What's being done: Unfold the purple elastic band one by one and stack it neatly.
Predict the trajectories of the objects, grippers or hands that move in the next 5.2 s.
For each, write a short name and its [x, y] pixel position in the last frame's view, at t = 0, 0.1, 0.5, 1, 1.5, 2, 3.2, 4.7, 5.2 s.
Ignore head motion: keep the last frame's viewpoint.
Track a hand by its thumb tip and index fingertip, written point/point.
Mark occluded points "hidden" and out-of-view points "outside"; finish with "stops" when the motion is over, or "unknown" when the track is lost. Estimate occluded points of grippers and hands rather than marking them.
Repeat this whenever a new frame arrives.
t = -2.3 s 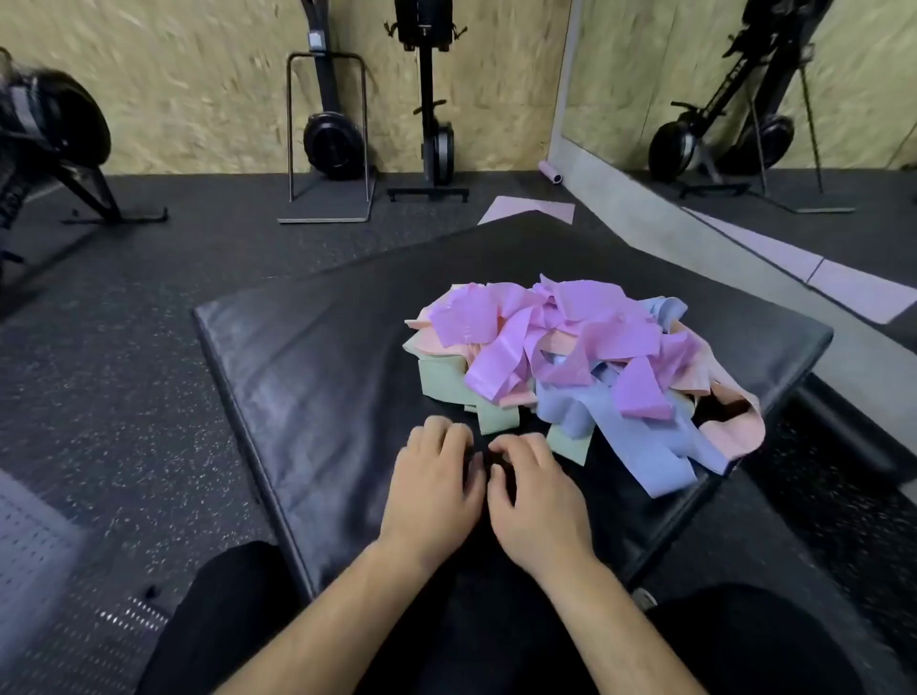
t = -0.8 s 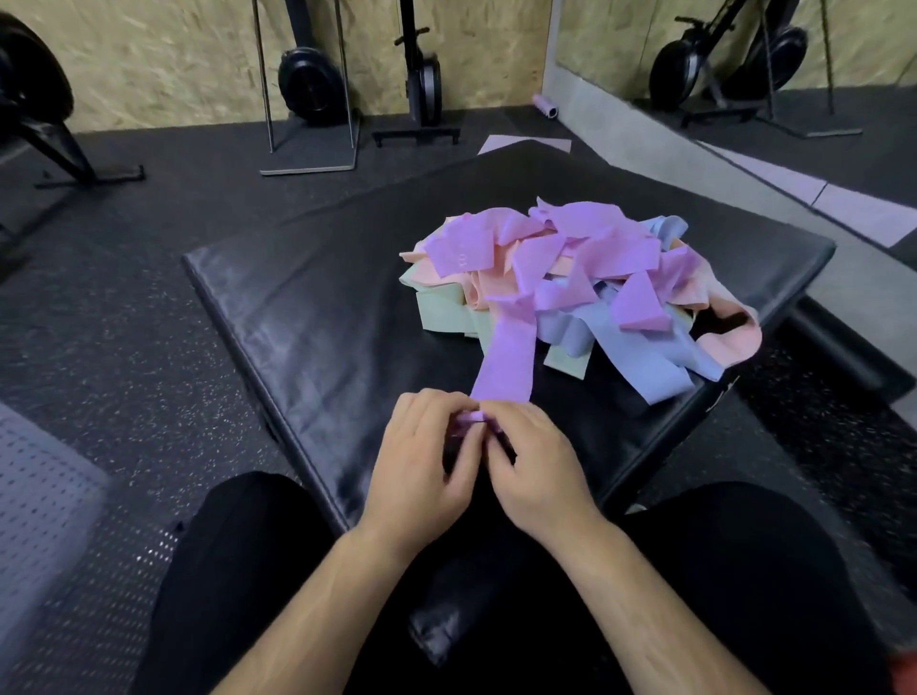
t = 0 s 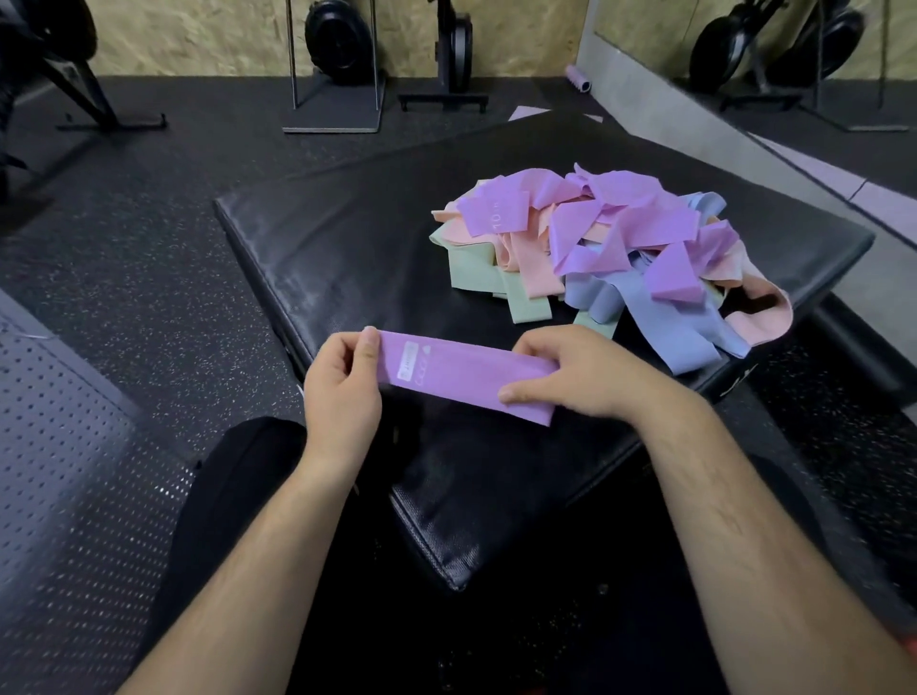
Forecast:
purple elastic band: [473, 374] [486, 372] [507, 373] [515, 371] [509, 365] [542, 365] [503, 362] stops
purple elastic band: [673, 274] [673, 274] [673, 274] [673, 274] [673, 274] [673, 274] [695, 261] [532, 206] [548, 268]
left hand: [369, 329]/[383, 353] [374, 332]/[387, 356] [374, 329]/[386, 353] [384, 331]/[381, 347] [401, 347]/[372, 332] [447, 361]/[441, 355] [652, 291]/[654, 288] [582, 13]/[571, 10] [536, 100]/[538, 123]
right hand: [501, 394]/[519, 381] [524, 385]/[539, 371] [582, 366]/[595, 354] [613, 370]/[625, 338] [612, 375]/[607, 372] [610, 369]/[612, 361] [671, 294]/[698, 248] [575, 60]/[550, 52] [531, 159]/[523, 157]

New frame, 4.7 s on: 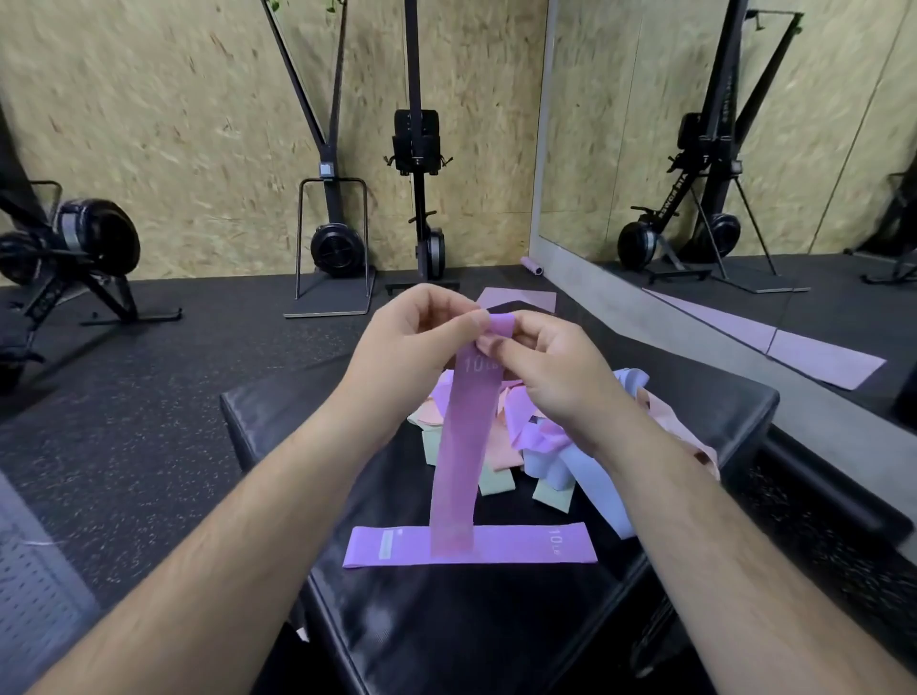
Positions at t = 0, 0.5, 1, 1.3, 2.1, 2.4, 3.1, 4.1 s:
purple elastic band: [466, 430] [484, 469] [482, 502] [484, 543] [474, 541] [482, 542] [520, 534] [520, 534]
left hand: [481, 323]/[476, 320] [466, 355]/[469, 368] [357, 452]/[361, 464] [357, 518]/[356, 530] [364, 526]/[358, 527] [413, 549]/[408, 531] [507, 504]/[512, 490] [536, 447]/[547, 426]
right hand: [485, 338]/[469, 334] [467, 390]/[462, 388] [557, 520]/[562, 499] [584, 531]/[591, 507] [571, 533]/[570, 509] [557, 542]/[559, 532] [557, 498]/[560, 479] [565, 455]/[580, 423]

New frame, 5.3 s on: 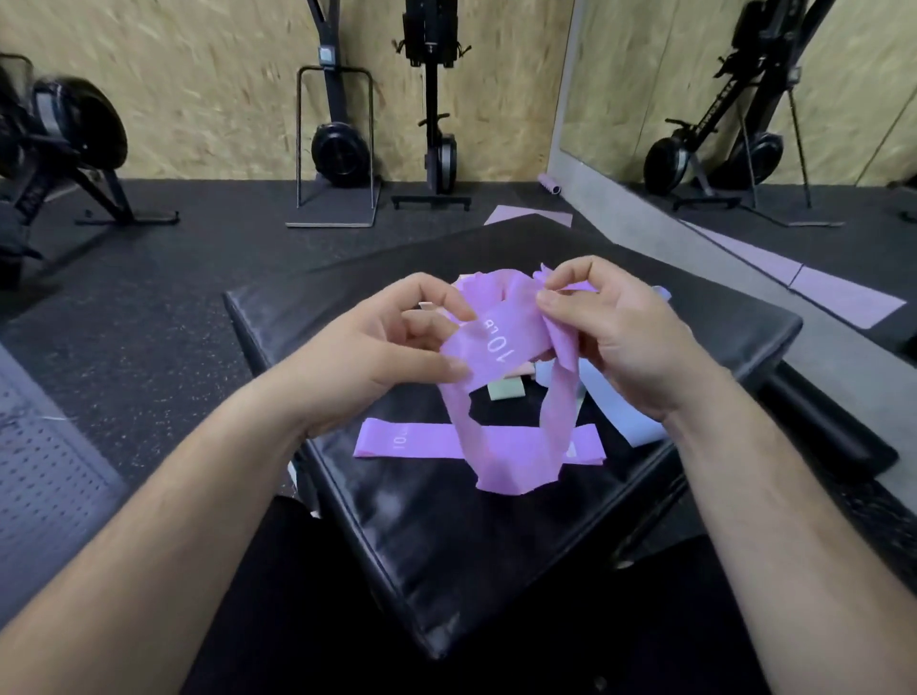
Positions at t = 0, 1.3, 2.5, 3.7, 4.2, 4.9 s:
purple elastic band: [509, 380] [447, 500] [475, 440] [508, 443] [529, 443] [529, 443]
left hand: [459, 377]/[468, 328] [425, 447]/[434, 428] [362, 421]/[363, 411] [490, 454]/[500, 435] [536, 427]/[548, 403] [601, 345]/[604, 336]
right hand: [542, 296]/[547, 298] [430, 455]/[427, 433] [591, 432]/[593, 410] [566, 461]/[563, 435] [572, 425]/[576, 399] [614, 381]/[626, 349]

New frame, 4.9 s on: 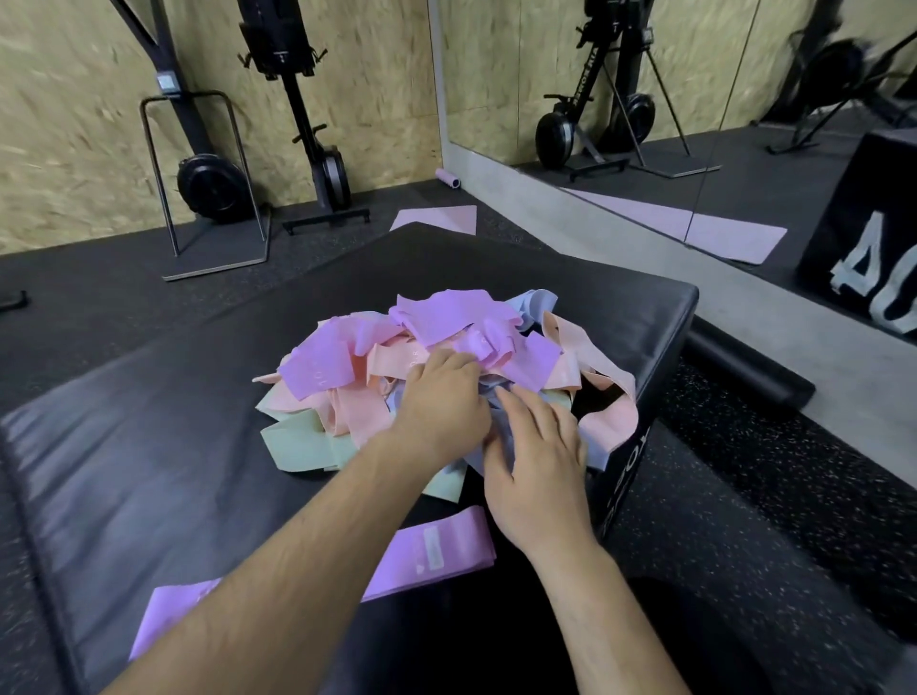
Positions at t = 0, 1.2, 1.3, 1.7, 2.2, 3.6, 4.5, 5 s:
purple elastic band: [496, 344] [345, 513] [281, 605] outside outside outside [316, 594] [329, 569]
left hand: [472, 391]/[478, 375] [241, 528]/[155, 432] [182, 513]/[139, 481] outside/[196, 687] [282, 692]/[259, 638] [156, 669]/[136, 635] [104, 612]/[104, 601] [131, 599]/[132, 590]
right hand: [490, 439]/[499, 392] [308, 436]/[294, 436] [262, 442]/[241, 438] [279, 601]/[251, 650] [308, 649]/[268, 643] outside/[179, 671] [452, 581]/[436, 540] [462, 512]/[453, 478]

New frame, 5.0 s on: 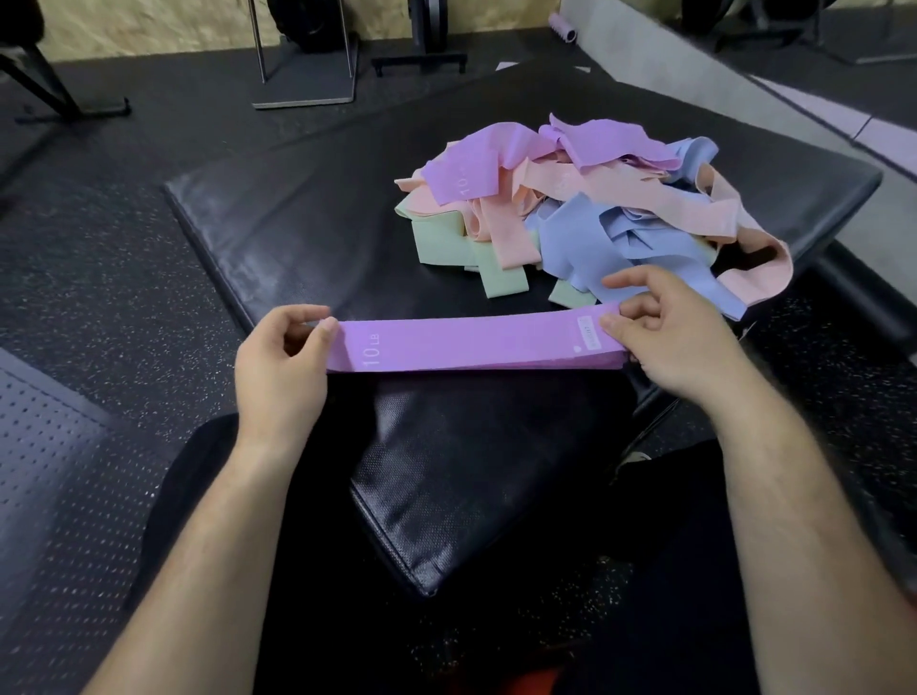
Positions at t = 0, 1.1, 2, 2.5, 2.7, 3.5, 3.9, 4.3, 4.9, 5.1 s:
purple elastic band: [605, 142] [605, 142] [586, 118] outside outside [445, 212] [462, 283] [473, 325] [478, 347] [480, 347]
left hand: [328, 319]/[327, 313] [464, 364]/[464, 323] [561, 139]/[580, 111] outside outside [351, 17]/[343, 55] [304, 234]/[306, 254] [317, 306]/[321, 320] [344, 329]/[341, 321] [349, 334]/[346, 328]
right hand: [608, 315]/[607, 283] [566, 352]/[565, 323] [608, 134]/[619, 146] outside outside [404, 156]/[418, 161] [553, 295]/[543, 270] [602, 305]/[602, 275] [603, 326]/[607, 311] [599, 335]/[596, 314]

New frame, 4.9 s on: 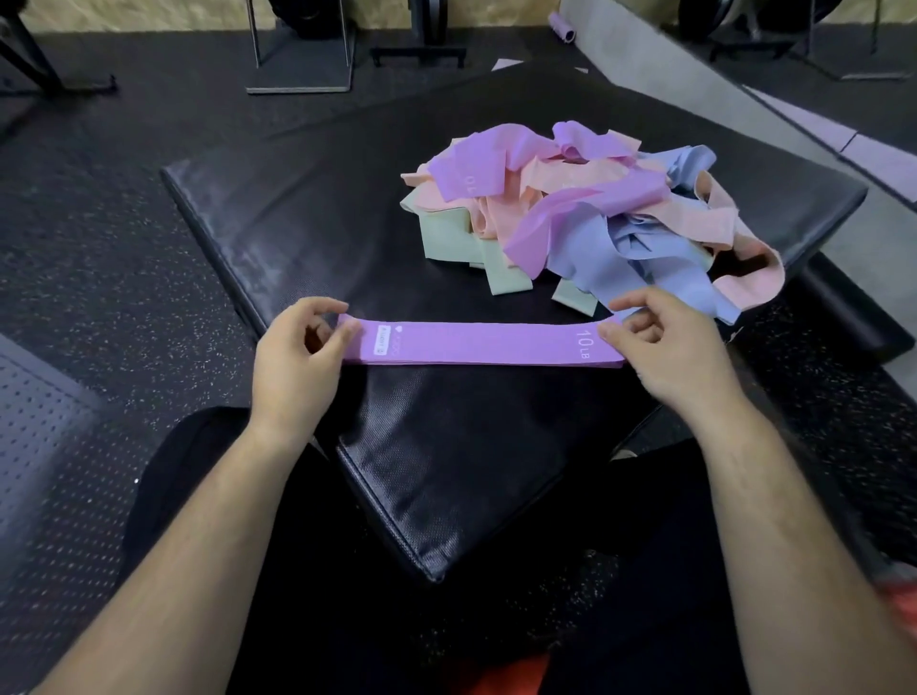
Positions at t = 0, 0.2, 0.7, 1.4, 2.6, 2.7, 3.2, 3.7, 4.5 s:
purple elastic band: [576, 209] [576, 209] [576, 209] [591, 196] [579, 163] [595, 182] [575, 32] [553, 118] [519, 229]
left hand: [352, 320]/[348, 312] [356, 326]/[353, 320] [416, 361]/[398, 330] [545, 268]/[543, 232] outside outside outside outside [388, 158]/[383, 176]
right hand: [604, 326]/[609, 312] [600, 335]/[598, 313] [580, 367]/[583, 333] [570, 281]/[562, 257] outside outside outside outside [563, 260]/[569, 243]

